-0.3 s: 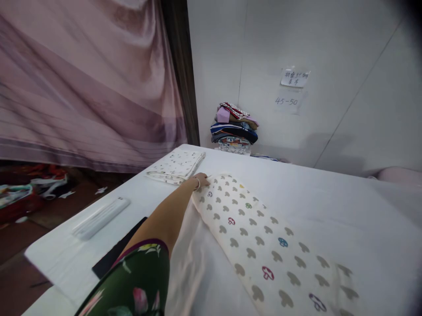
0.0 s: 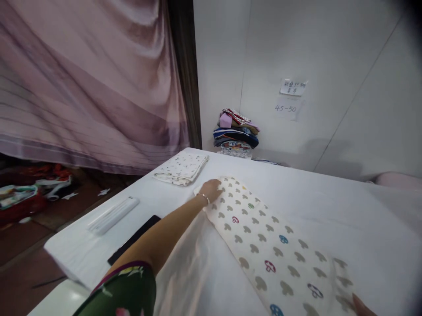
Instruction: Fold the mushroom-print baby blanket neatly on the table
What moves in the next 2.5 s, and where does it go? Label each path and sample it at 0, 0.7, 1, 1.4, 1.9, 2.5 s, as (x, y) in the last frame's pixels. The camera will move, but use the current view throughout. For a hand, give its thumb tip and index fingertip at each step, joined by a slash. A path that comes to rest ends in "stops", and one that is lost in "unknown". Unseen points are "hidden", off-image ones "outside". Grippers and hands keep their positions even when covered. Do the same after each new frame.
mushroom-print baby blanket: (270, 244) (270, 250) (262, 237) (260, 235) (257, 231) (259, 230)
left hand: (222, 192)/(222, 185) outside outside (344, 273)/(324, 258) (334, 260)/(326, 259) (340, 263)/(338, 265)

